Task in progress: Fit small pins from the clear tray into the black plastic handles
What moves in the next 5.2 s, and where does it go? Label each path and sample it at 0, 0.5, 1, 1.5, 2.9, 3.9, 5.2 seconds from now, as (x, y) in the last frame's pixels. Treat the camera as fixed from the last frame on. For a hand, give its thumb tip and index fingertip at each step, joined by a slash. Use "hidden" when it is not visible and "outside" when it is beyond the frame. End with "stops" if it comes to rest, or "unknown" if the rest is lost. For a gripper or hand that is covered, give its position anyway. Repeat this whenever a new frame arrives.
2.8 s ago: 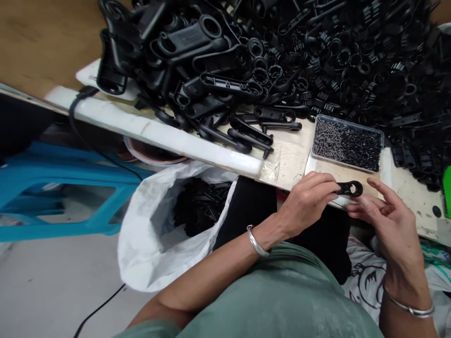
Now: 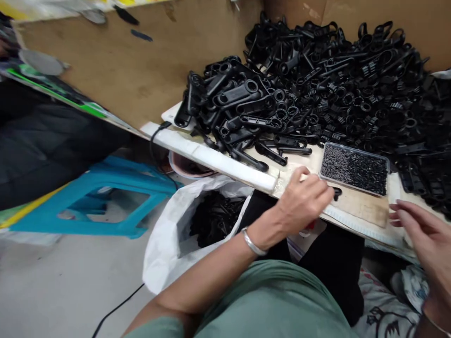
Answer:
black plastic handle: (333, 192) (337, 202) (342, 206) stops
left hand: (329, 191)/(327, 193) (328, 200)/(332, 197) (331, 172)/(332, 177) (334, 165)/(334, 177) (349, 191)/(357, 189) (351, 194)/(361, 194) (347, 192)/(353, 193)
right hand: (392, 212)/(389, 201) (361, 183)/(355, 181) (361, 181)/(358, 183) (366, 177)/(366, 177) (360, 197)/(361, 190) (359, 198)/(360, 193) (350, 196)/(348, 190)

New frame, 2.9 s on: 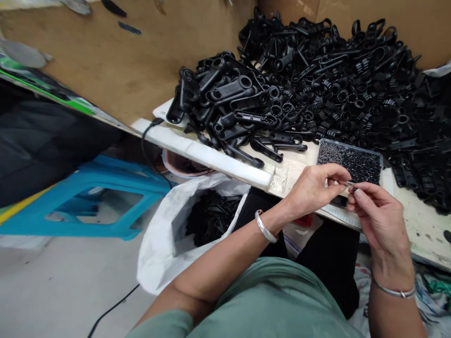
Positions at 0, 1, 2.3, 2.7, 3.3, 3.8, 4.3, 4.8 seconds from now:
black plastic handle: (338, 200) (338, 200) (338, 200) (331, 197) (338, 200) (353, 210) (335, 205) (336, 205)
small metal pin: (350, 186) (351, 189) (345, 186) (355, 191) (367, 202) (384, 210) (355, 210) (349, 210)
left hand: (342, 185)/(350, 183) (345, 189)/(354, 188) (341, 187)/(347, 188) (326, 195)/(327, 191) (333, 208)/(344, 206) (338, 205)/(334, 208) (331, 214)/(334, 206) (336, 209)/(337, 206)
right hand: (353, 191)/(354, 185) (352, 192)/(353, 188) (344, 190)/(342, 185) (354, 191)/(353, 187) (369, 202)/(369, 200) (385, 209)/(386, 207) (357, 211)/(355, 209) (352, 213)/(348, 212)

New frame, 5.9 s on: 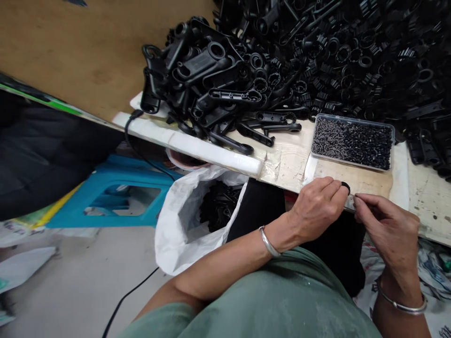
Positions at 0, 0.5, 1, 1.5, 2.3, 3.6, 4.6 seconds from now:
black plastic handle: (342, 188) (343, 188) (345, 192) (333, 191) (335, 191) (335, 188) (342, 196)
left hand: (346, 195)/(344, 195) (346, 193)/(343, 195) (339, 190)/(345, 189) (327, 190)/(335, 187) (331, 193)/(334, 190) (325, 192)/(334, 192) (339, 217)/(340, 213)
right hand: (357, 200)/(353, 200) (358, 200)/(353, 199) (358, 200)/(356, 199) (357, 200)/(354, 199) (338, 198)/(336, 200) (341, 194)/(339, 202) (342, 201)/(364, 186)

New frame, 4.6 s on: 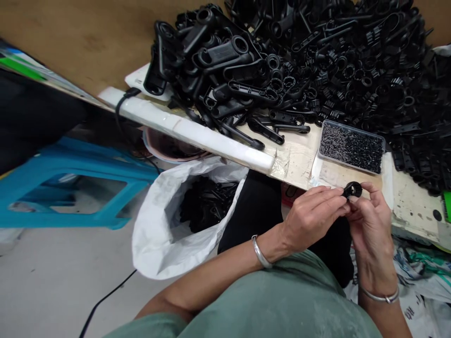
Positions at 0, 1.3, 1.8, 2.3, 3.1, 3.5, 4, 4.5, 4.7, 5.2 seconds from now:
black plastic handle: (266, 131) (266, 131) (277, 130) (332, 180) (343, 176) stops
left hand: (348, 208)/(349, 204) (270, 141)/(275, 140) (276, 126)/(277, 138) (327, 171)/(324, 178) (307, 158)/(309, 168) (325, 153)/(325, 163) (358, 157)/(351, 164) (353, 155)/(353, 158) (350, 153)/(350, 158) (346, 155)/(351, 157)

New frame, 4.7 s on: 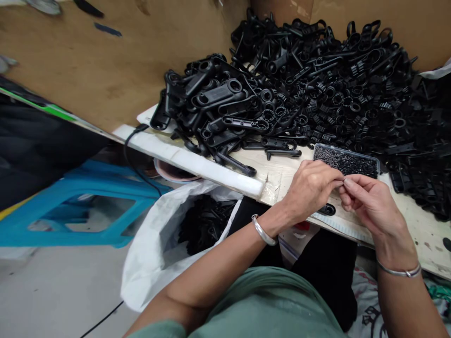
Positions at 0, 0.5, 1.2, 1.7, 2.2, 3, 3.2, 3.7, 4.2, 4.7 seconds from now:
small metal pin: hidden hidden (367, 185) (361, 201) (357, 206) (345, 211) stops
left hand: (340, 179)/(341, 183) (334, 181)/(340, 183) (337, 194)/(335, 189) (352, 210)/(351, 205) (347, 211)/(345, 206) (355, 217)/(348, 210) (356, 218)/(346, 209) (348, 218)/(347, 213) (340, 213)/(343, 208) (312, 206)/(318, 200)
right hand: (343, 180)/(341, 187) (363, 182)/(363, 180) (367, 182)/(368, 182) (361, 204)/(361, 198) (356, 210)/(357, 203) (345, 214)/(351, 209) (342, 215)/(349, 209) (346, 217)/(347, 211) (344, 208)/(343, 208) (343, 213)/(344, 213)

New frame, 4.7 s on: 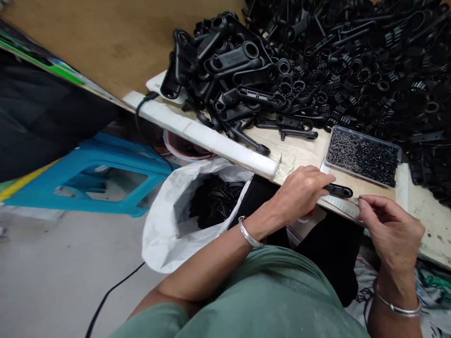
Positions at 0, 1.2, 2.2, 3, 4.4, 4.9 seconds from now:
black plastic handle: (336, 190) (341, 188) (349, 199) (344, 201) stops
small metal pin: (358, 198) (367, 202) (374, 210) (362, 206) (365, 210) (354, 206)
left hand: (326, 191)/(332, 186) (334, 200)/(340, 187) (344, 203)/(346, 194) (347, 203)/(349, 194) (344, 204)/(347, 196) (341, 207)/(347, 198)
right hand: (359, 200)/(358, 200) (369, 204)/(369, 201) (377, 211)/(377, 211) (365, 208)/(362, 210) (369, 213)/(366, 215) (358, 210)/(353, 209)

